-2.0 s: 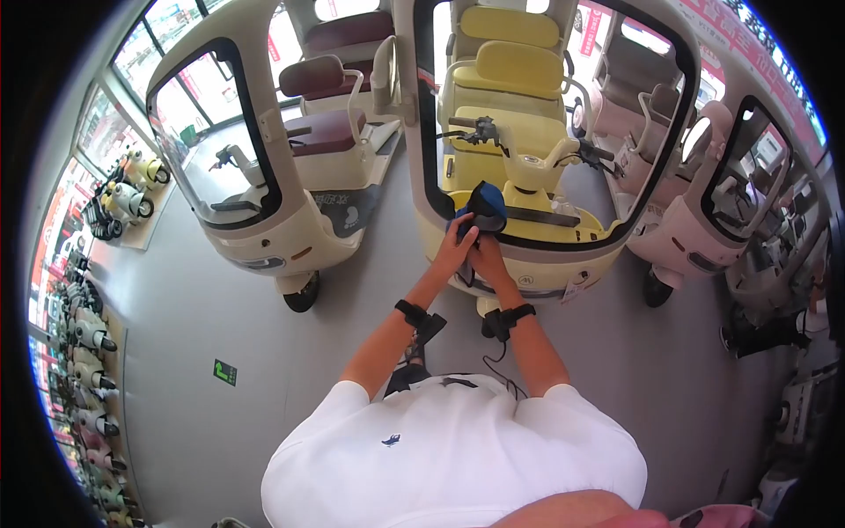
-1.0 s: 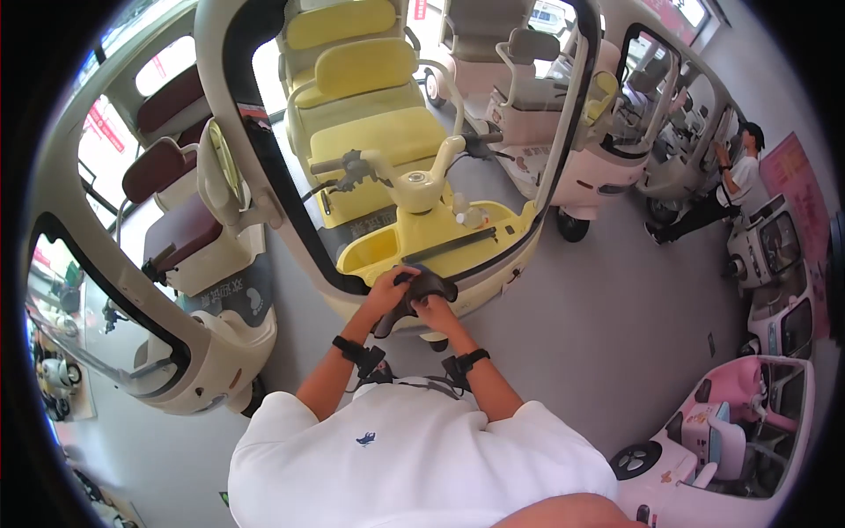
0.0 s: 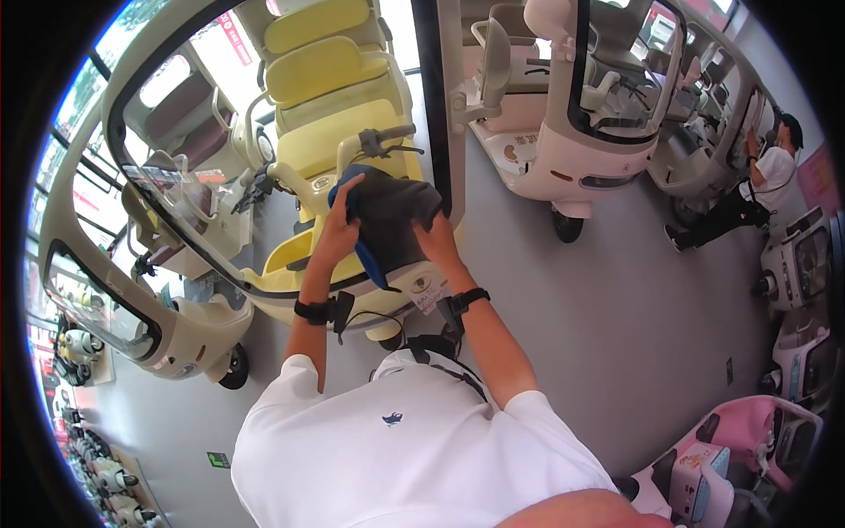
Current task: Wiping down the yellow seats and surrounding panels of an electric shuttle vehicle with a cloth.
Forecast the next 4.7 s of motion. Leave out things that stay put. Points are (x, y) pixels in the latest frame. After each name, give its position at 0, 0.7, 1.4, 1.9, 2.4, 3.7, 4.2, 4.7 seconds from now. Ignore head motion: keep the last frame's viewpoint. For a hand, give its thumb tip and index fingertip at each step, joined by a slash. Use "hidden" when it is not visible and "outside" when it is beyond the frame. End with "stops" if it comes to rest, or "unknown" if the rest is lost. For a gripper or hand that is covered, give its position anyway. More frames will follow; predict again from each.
blue and gray cloth: (389, 218) (466, 133) (487, 109) (499, 67) (501, 67) (397, 134) (392, 98) (385, 70)
left hand: (361, 227)/(371, 182) (462, 160)/(480, 133) (499, 131)/(498, 104) (519, 79)/(513, 62) (529, 66)/(528, 74) (402, 139)/(391, 127) (387, 104)/(381, 105) (383, 78)/(379, 84)
right hand: (415, 222)/(424, 203) (466, 162)/(470, 146) (502, 115)/(494, 95) (519, 88)/(501, 73) (495, 66)/(479, 60) (394, 135)/(393, 133) (394, 87)/(391, 87) (396, 58)/(390, 61)

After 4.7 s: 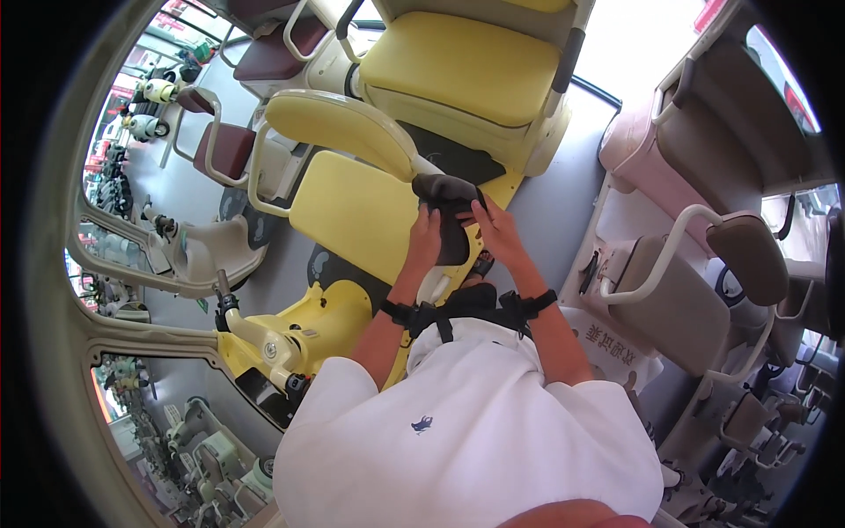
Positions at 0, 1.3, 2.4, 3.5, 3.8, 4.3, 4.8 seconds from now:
blue and gray cloth: (449, 206) (530, 103) (558, 75) (556, 59) (556, 61) (556, 58) (554, 65)
left hand: (437, 214)/(436, 208) (536, 106)/(515, 103) (431, 251)/(425, 263) (575, 93)/(562, 67) (572, 96)/(566, 67) (571, 97)/(569, 71) (573, 98)/(567, 79)
right hand: (471, 210)/(463, 200) (532, 89)/(538, 87) (560, 58)/(572, 46) (559, 49)/(556, 41) (559, 53)/(557, 42) (561, 55)/(558, 44) (559, 62)/(551, 53)

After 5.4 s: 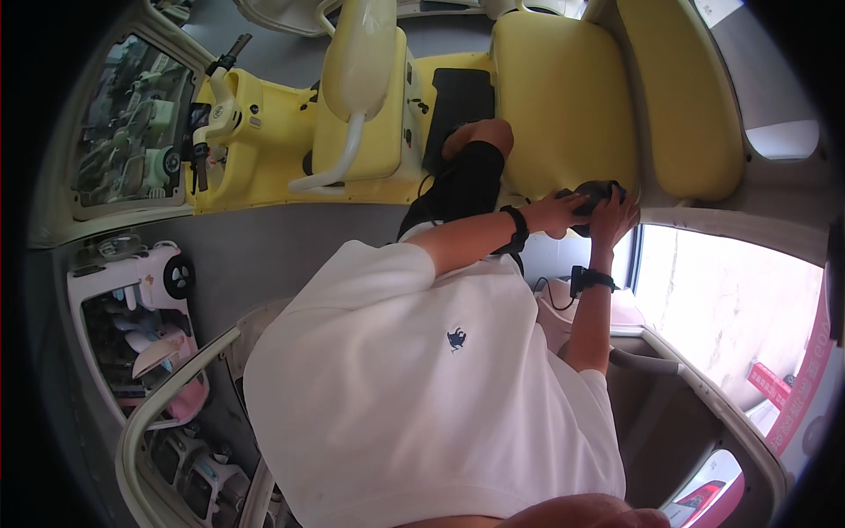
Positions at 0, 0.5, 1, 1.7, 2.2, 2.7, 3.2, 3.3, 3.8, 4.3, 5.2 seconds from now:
blue and gray cloth: (593, 198) (586, 192) (581, 192) (578, 189) (576, 190) (574, 190) (575, 188) (575, 188) (575, 187) (575, 190) (578, 194)
left hand: (558, 227)/(590, 223) (557, 226)/(583, 226) (556, 225)/(576, 219) (553, 221)/(574, 214) (550, 222)/(570, 213) (550, 218)/(570, 210) (549, 220)/(572, 211) (550, 221)/(573, 213) (550, 223)/(571, 215) (552, 225)/(572, 217) (555, 227)/(579, 219)
right hand: (605, 197)/(614, 184) (596, 202)/(602, 191) (588, 196)/(593, 186) (588, 191)/(589, 184) (587, 191)/(588, 183) (587, 187)/(587, 182) (587, 190)/(587, 185) (588, 192)/(587, 186) stops

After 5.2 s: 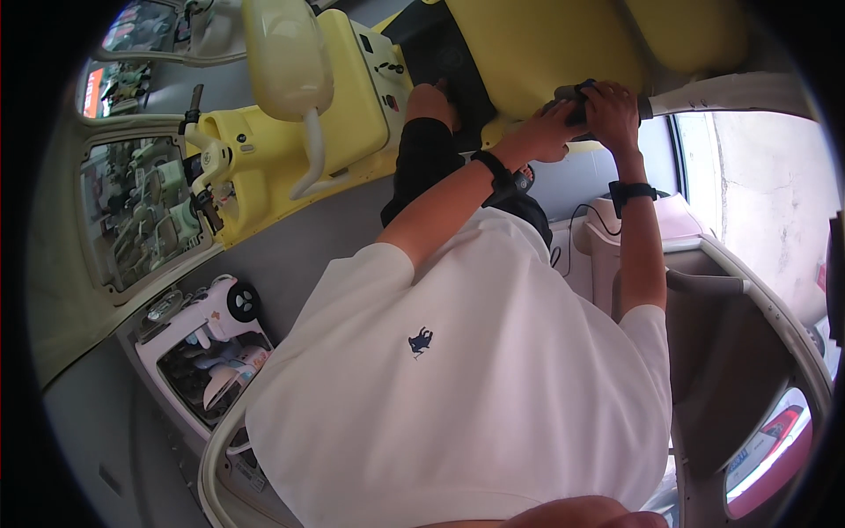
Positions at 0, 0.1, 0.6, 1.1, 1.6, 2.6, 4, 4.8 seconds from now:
blue and gray cloth: (578, 100) (580, 99) (575, 106) (611, 104) (621, 98) (593, 101) (271, 66) (263, 41)
left hand: (566, 144)/(590, 128) (569, 144)/(593, 126) (571, 145)/(586, 113) (579, 138)/(584, 98) (594, 124)/(602, 97) (577, 131)/(580, 123) (264, 113)/(243, 113) (290, 58)/(265, 50)
right hand: (593, 99)/(588, 88) (597, 99)/(593, 88) (603, 111)/(598, 96) (599, 129)/(598, 94) (611, 113)/(615, 88) (588, 128)/(583, 103) (251, 100)/(244, 86) (264, 51)/(262, 43)

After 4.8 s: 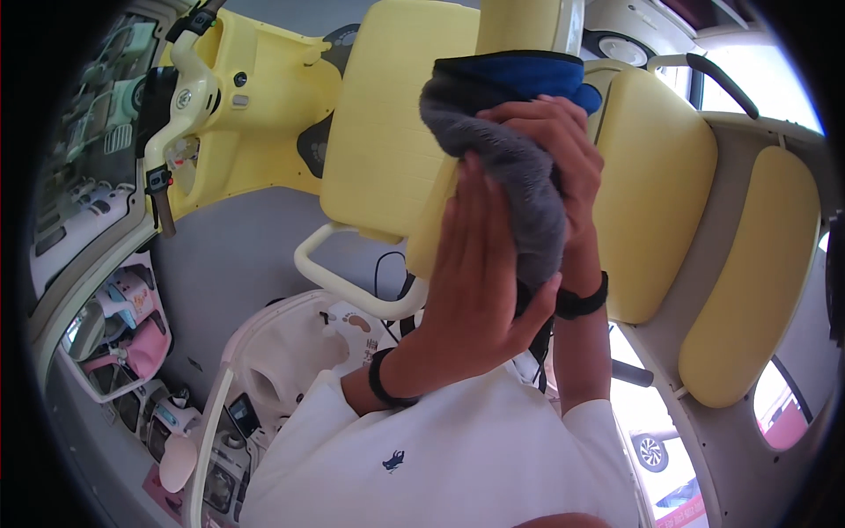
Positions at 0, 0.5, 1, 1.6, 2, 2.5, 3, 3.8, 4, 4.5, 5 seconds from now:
blue and gray cloth: (508, 139) (551, 18) outside outside (557, 16) (538, 40) (513, 41) (496, 63) (499, 46) (503, 73) (512, 85)
left hand: (537, 274)/(510, 187) (514, 220)/(523, 131) (542, 218)/(546, 152) (438, 167)/(425, 147) (435, 147)/(424, 164) (407, 158)/(394, 182) (412, 149)/(392, 166) (520, 117)/(454, 75) (537, 126)/(464, 82) (518, 126)/(438, 102) (519, 130)/(432, 118)
right hand: (504, 181)/(498, 134) (535, 4)/outside outside outside (428, 63)/(421, 29) (487, 19)/outside (457, 13)/outside (420, 19)/outside outside (448, 54)/(382, 20) (449, 61)/(399, 19)

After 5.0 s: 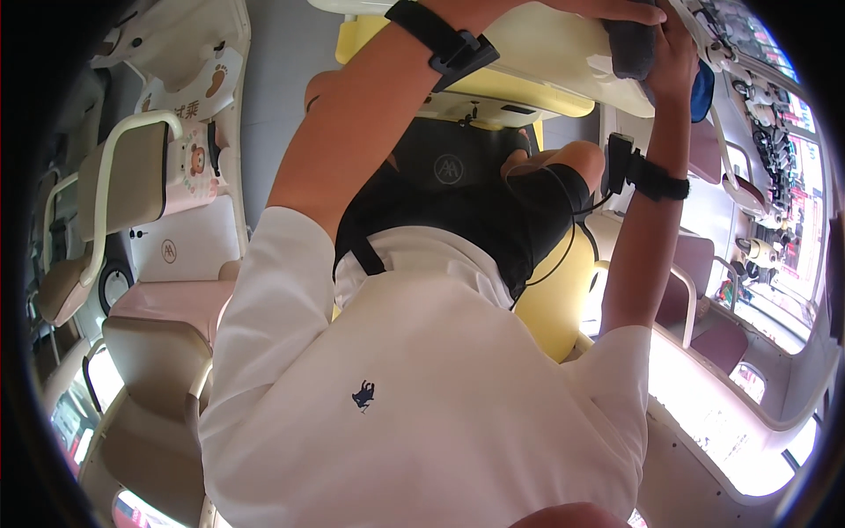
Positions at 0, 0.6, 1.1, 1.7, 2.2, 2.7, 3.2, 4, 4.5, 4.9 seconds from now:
blue and gray cloth: (642, 50) (630, 49) (685, 74) (680, 70) outside (674, 80) (687, 89) (687, 80) (676, 81) (667, 85)
left hand: (659, 17)/outside outside outside outside (384, 10)/outside (628, 16)/(621, 8) (693, 97)/(700, 71) (699, 133)/(704, 89) (669, 112)/(702, 84) (664, 109)/(670, 98)
right hand: (649, 10)/outside outside outside outside outside (656, 24)/(654, 28) (695, 87)/(681, 66) (709, 86)/(690, 75) (706, 82)/(687, 64) (676, 97)/(678, 89)

